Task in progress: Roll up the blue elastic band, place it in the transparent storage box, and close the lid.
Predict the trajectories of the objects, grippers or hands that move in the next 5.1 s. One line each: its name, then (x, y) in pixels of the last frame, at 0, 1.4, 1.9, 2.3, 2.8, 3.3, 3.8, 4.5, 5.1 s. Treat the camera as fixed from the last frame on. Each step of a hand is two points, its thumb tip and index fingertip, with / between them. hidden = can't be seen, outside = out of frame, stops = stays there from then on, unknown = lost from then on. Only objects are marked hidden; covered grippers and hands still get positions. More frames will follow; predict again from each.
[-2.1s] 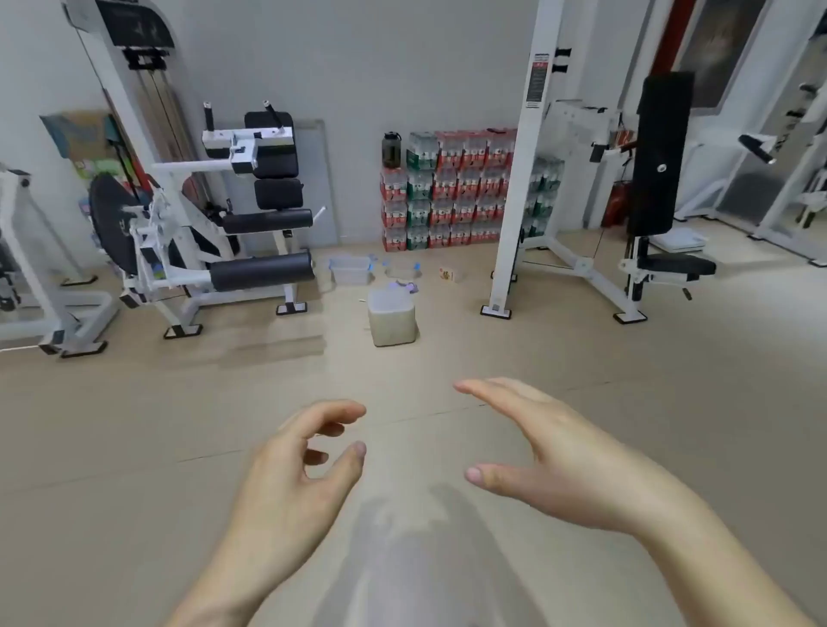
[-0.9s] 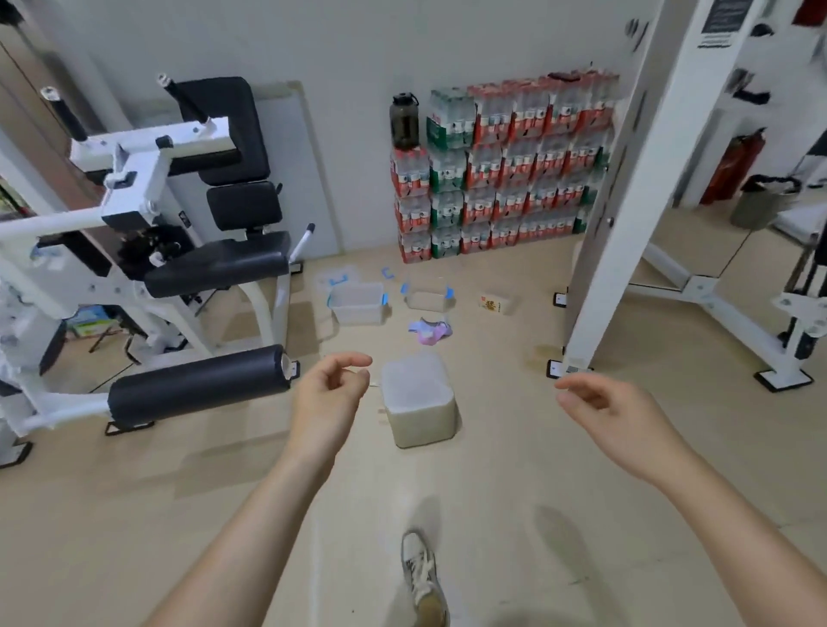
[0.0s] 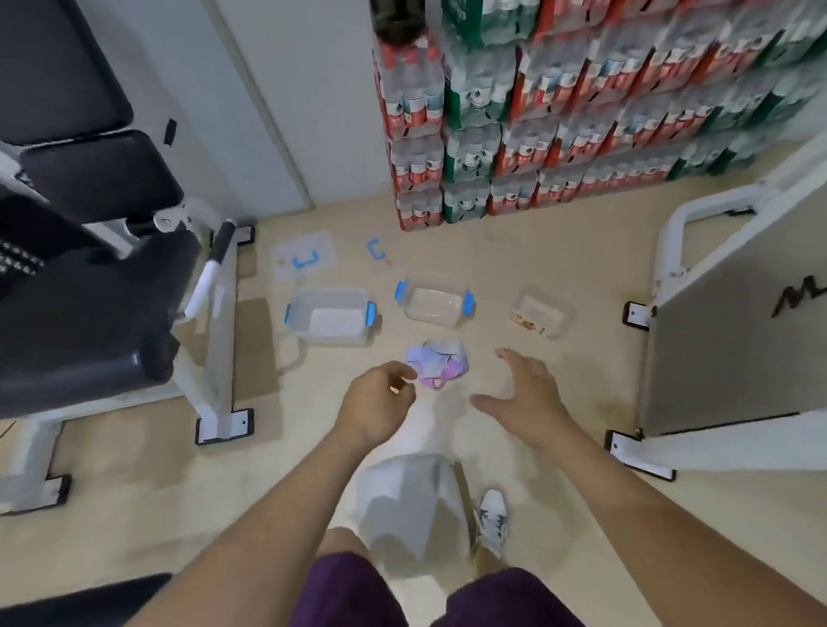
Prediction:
blue elastic band: (426, 358) (432, 360) (449, 287) (474, 276) (505, 286) (509, 294) (512, 304) (508, 300) (474, 281)
purple elastic band: (447, 372) (419, 373) (418, 275) (440, 256) (440, 284) (419, 271) (462, 328) (452, 363) (452, 363)
white elastic band: (446, 348) (428, 360) (431, 259) (435, 250) (462, 260) (490, 282) (489, 314) (471, 288) (454, 291)
left hand: (404, 383)/(416, 378) (429, 348)/(432, 347) (425, 272)/(428, 258) (412, 252)/(419, 240) (436, 253)/(441, 252) (454, 262)/(459, 254) (447, 306)/(465, 315) (478, 279)/(486, 277) (470, 264)/(470, 257)
right hand: (474, 393)/(495, 352) (431, 347)/(432, 343) (453, 262)/(445, 261) (486, 266)/(477, 259) (506, 258)/(503, 250) (496, 270)/(495, 253) (505, 288)/(497, 276) (492, 271)/(486, 266) (476, 264)/(481, 250)

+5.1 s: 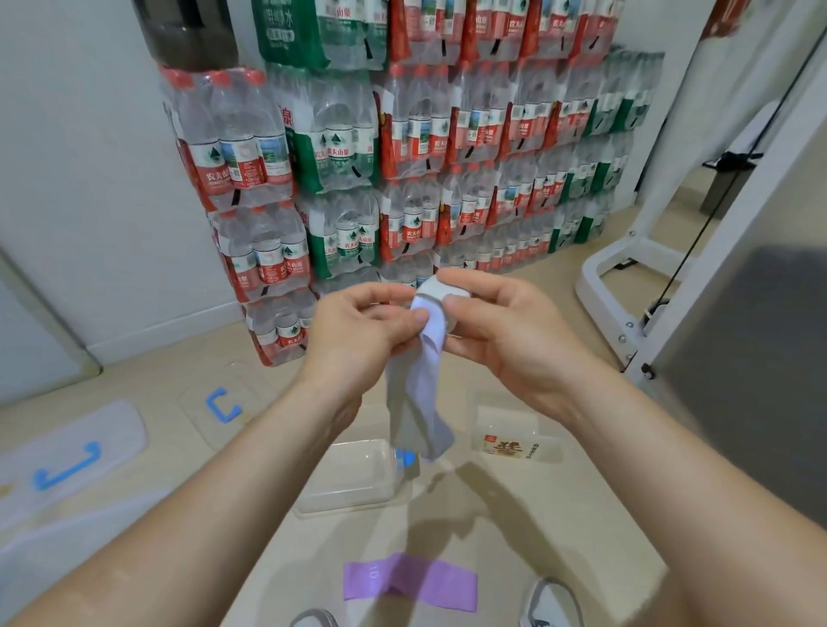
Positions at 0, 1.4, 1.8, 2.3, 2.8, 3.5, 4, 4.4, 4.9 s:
blue elastic band: (425, 375) outside outside outside outside outside outside outside outside
white elastic band: (403, 394) (327, 433) (359, 445) (497, 434) (475, 486) stops
left hand: (425, 315)/(419, 296) (170, 523)/(186, 487) (417, 416)/(402, 417) (448, 485)/(432, 485) (436, 493)/(439, 469) (287, 486)/(314, 483) (187, 618)/(199, 623) outside outside
right hand: (442, 306)/(436, 278) (325, 415)/(272, 401) (394, 385)/(377, 371) (550, 395)/(543, 384) (580, 495)/(569, 470) (352, 441)/(329, 452) outside/(276, 624) outside outside/(204, 619)

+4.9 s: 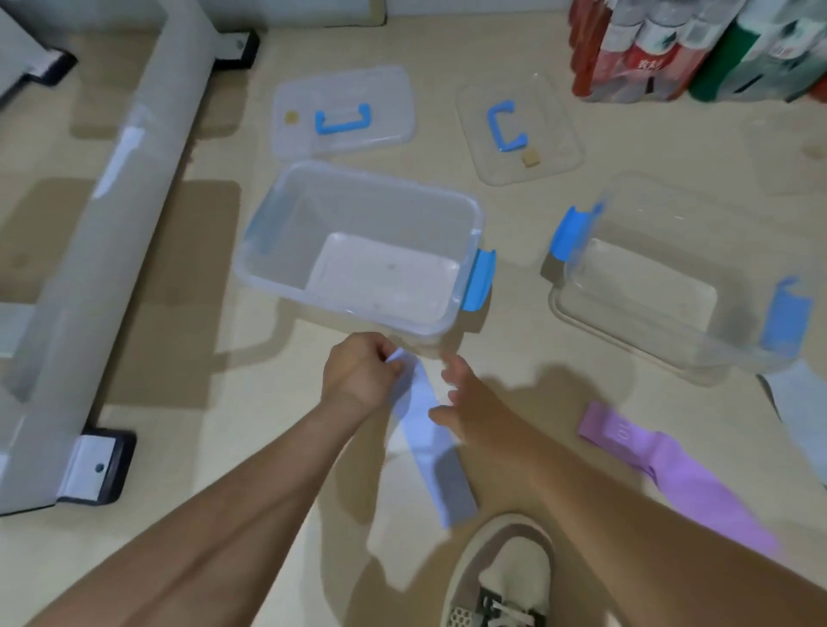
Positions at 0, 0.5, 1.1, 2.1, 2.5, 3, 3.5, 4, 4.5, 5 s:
right hand: (430, 414)/(436, 353) (484, 193)/(432, 89) unknown

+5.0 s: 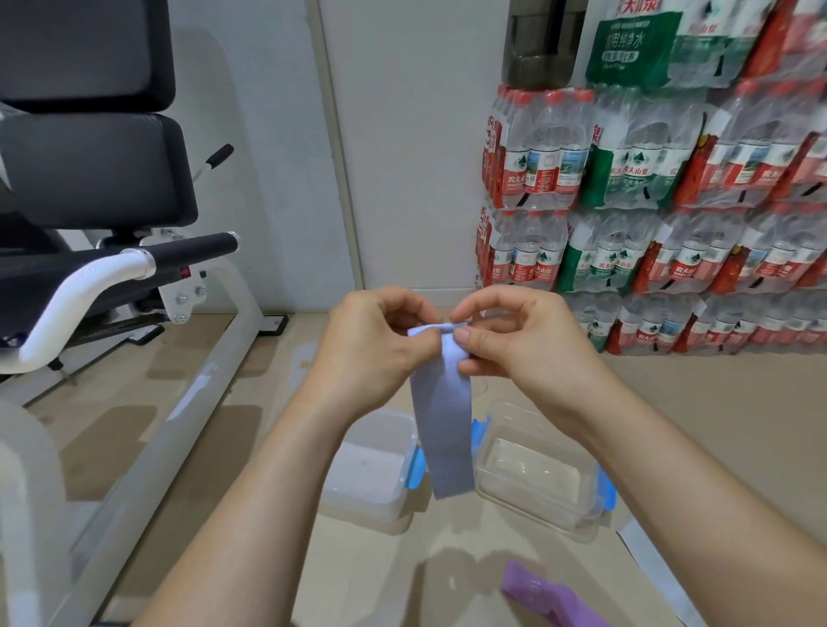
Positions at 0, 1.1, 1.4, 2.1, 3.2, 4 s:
blue elastic band: (443, 407) (454, 396) (463, 380) (477, 401) (460, 384) (471, 428)
left hand: (431, 333)/(441, 333) (447, 314)/(445, 298) (460, 334)/(464, 300) (469, 359)/(469, 272) (449, 316)/(442, 309) (475, 425)/(502, 351)
right hand: (456, 333)/(450, 324) (450, 310)/(432, 307) (466, 307)/(442, 303) (469, 316)/(454, 295) (468, 304)/(458, 292) (469, 364)/(461, 275)

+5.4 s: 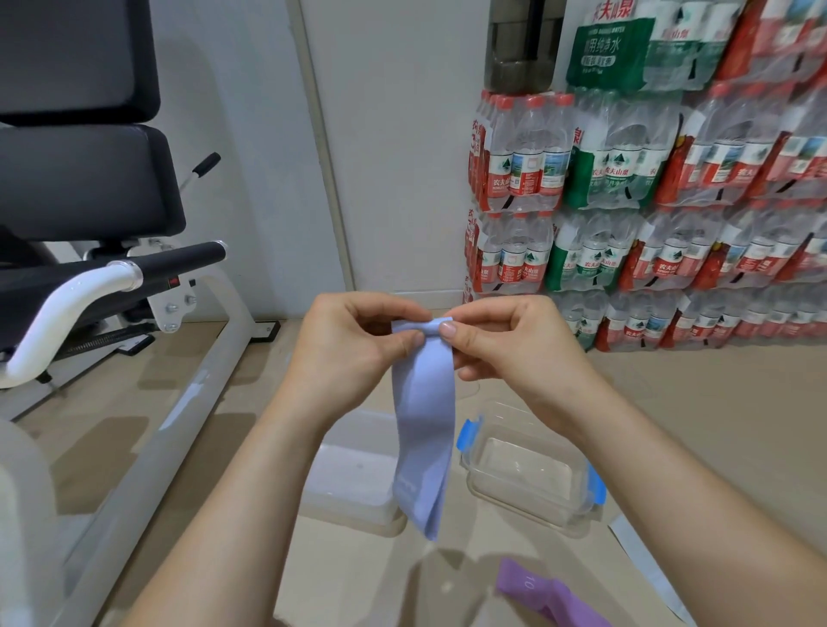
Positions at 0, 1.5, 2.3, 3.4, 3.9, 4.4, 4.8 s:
blue elastic band: (424, 420) (452, 396) (480, 427) (472, 396) (451, 382) (438, 374) (444, 395)
left hand: (419, 335)/(427, 318) (429, 325)/(430, 302) (445, 393)/(464, 320) (450, 397)/(475, 285) (424, 347)/(428, 323) (428, 326)/(422, 320) (426, 338)/(425, 319)
right hand: (438, 327)/(433, 326) (441, 333)/(418, 315) (448, 363)/(425, 299) (436, 351)/(434, 321) (437, 315)/(436, 317) (442, 331)/(443, 314) (437, 341)/(437, 322)

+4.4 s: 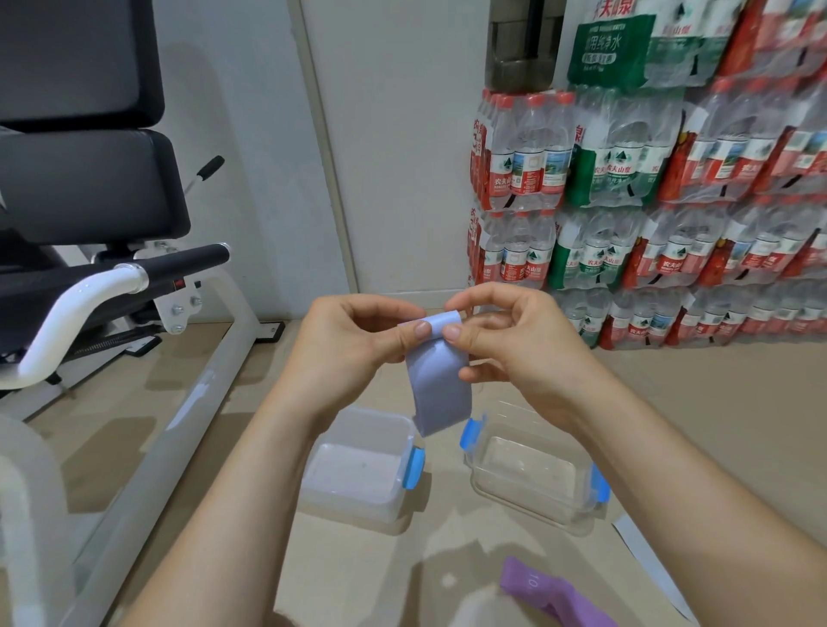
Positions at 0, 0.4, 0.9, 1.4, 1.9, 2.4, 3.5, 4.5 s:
blue elastic band: (438, 372) (443, 394) (447, 387) (437, 373) (442, 375) (453, 384) (471, 389) (455, 388)
left hand: (428, 325)/(422, 319) (426, 338)/(424, 318) (447, 332)/(438, 317) (435, 319)/(428, 308) (439, 322)/(439, 322) (458, 392)/(475, 301) (471, 396)/(476, 298) (455, 399)/(460, 324)
right hand: (442, 330)/(442, 313) (436, 340)/(436, 321) (440, 332)/(447, 319) (447, 293)/(422, 322) (443, 329)/(439, 316) (443, 341)/(443, 282) (445, 343)/(446, 362) (444, 335)/(467, 312)

